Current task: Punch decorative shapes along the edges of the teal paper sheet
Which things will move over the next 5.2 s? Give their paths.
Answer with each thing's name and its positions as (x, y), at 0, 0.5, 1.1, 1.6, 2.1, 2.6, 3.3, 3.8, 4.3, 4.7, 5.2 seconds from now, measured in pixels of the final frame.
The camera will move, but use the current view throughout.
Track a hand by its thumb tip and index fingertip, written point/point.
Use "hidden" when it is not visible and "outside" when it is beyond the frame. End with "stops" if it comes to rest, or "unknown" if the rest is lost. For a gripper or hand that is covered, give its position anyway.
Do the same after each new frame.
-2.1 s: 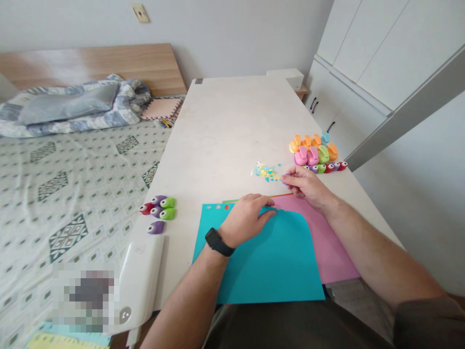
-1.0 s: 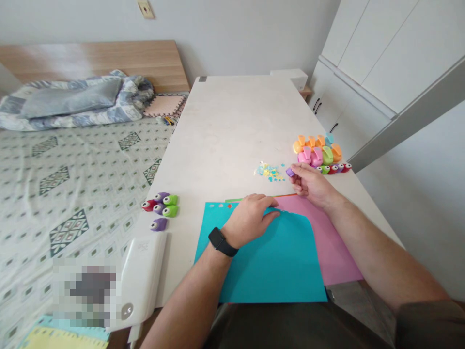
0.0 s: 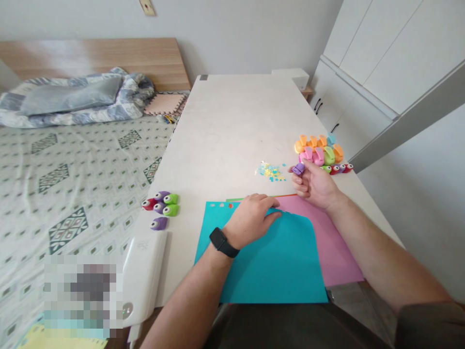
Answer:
small purple craft punch: (299, 169) (297, 168) (293, 168) (287, 172) (288, 172) (287, 169) (292, 166) (292, 167) (284, 169) (286, 172) (284, 173)
right hand: (301, 161)/(293, 170) (300, 161)/(296, 170) (291, 162)/(293, 169) (285, 165)/(289, 173) (285, 164)/(291, 171) (286, 163)/(288, 171) (294, 159)/(288, 167) (293, 158)/(286, 166) (286, 165)/(283, 164) (284, 168)/(284, 168) (284, 168)/(283, 169)

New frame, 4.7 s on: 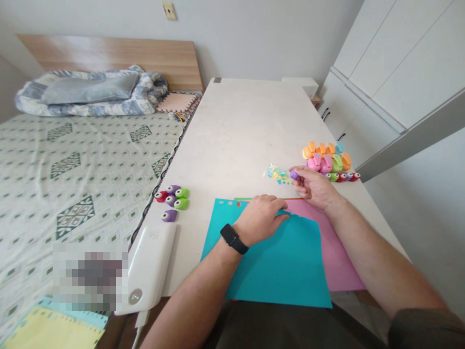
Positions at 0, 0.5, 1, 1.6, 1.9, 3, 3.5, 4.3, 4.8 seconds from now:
small purple craft punch: (295, 175) (293, 176) (298, 173) (296, 172) (296, 174) (296, 173) (297, 178) (305, 171) (298, 173)
right hand: (294, 171)/(293, 171) (294, 171)/(292, 172) (300, 165)/(292, 172) (300, 167)/(295, 170) (298, 169)/(295, 171) (297, 170)/(294, 171) (295, 172)/(297, 177) (308, 164)/(300, 172) (299, 169)/(299, 173)

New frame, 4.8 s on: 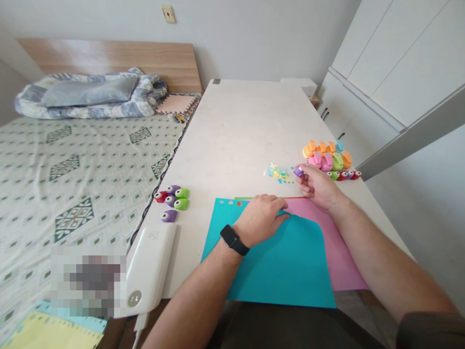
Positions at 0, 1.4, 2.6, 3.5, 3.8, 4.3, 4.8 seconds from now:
right hand: (300, 167)/(300, 172) (296, 172)/(295, 167) (295, 177)/(296, 172) (297, 178)/(294, 170) (297, 178)/(294, 176) (297, 177)/(295, 172) (303, 173)/(302, 166)

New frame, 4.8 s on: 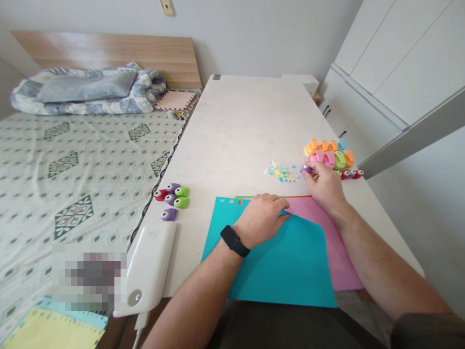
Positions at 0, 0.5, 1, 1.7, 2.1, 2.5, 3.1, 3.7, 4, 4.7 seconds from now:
small purple craft punch: (307, 170) (301, 173) (299, 171) (303, 170) (301, 177) (301, 175) (296, 178) (308, 169) (339, 161) (324, 181)
right hand: (305, 172)/(304, 165) (302, 175)/(298, 169) (301, 175)/(296, 169) (303, 173)/(300, 165) (300, 180)/(298, 173) (300, 179)/(297, 172) (295, 181)/(292, 175) (307, 172)/(309, 165) (333, 167)/(341, 158) (320, 186)/(326, 180)

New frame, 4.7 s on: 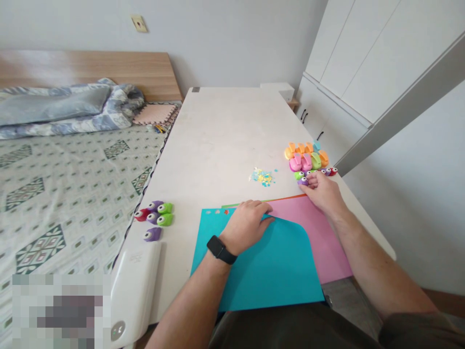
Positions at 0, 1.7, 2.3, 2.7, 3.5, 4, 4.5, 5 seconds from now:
small green craft punch: (165, 220) (165, 220) (161, 222) (191, 191) (292, 184) (291, 186) (289, 189) (288, 191)
teal paper sheet: (256, 257) hidden hidden (259, 256) (258, 252) (250, 246) stops
right hand: (301, 186)/(306, 180) (173, 226)/(169, 214) (156, 226)/(160, 222) (186, 195)/(192, 188) (294, 193)/(285, 176) (294, 196)/(282, 180) (291, 198)/(279, 183) (288, 199)/(278, 185)

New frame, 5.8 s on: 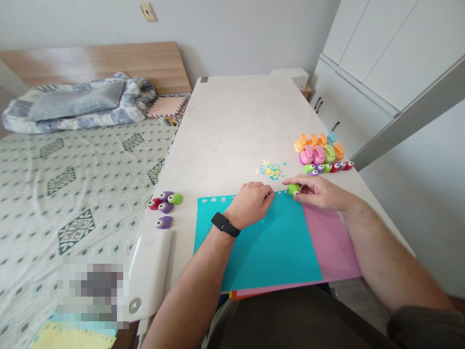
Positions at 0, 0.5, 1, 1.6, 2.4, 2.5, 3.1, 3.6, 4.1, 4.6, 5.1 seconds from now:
small green craft punch: (294, 189) (292, 189) (292, 190) (292, 190) (293, 181) (294, 179) (291, 174) (285, 173) (283, 168) (297, 177) (296, 179)
right hand: (293, 198)/(282, 184) (292, 197)/(282, 184) (290, 197)/(284, 188) (288, 196)/(284, 190) (291, 182)/(287, 178) (293, 177)/(289, 175) (294, 168)/(287, 171) (285, 167)/(281, 171) (283, 162)/(280, 165) (298, 180)/(293, 171) (296, 184)/(291, 174)

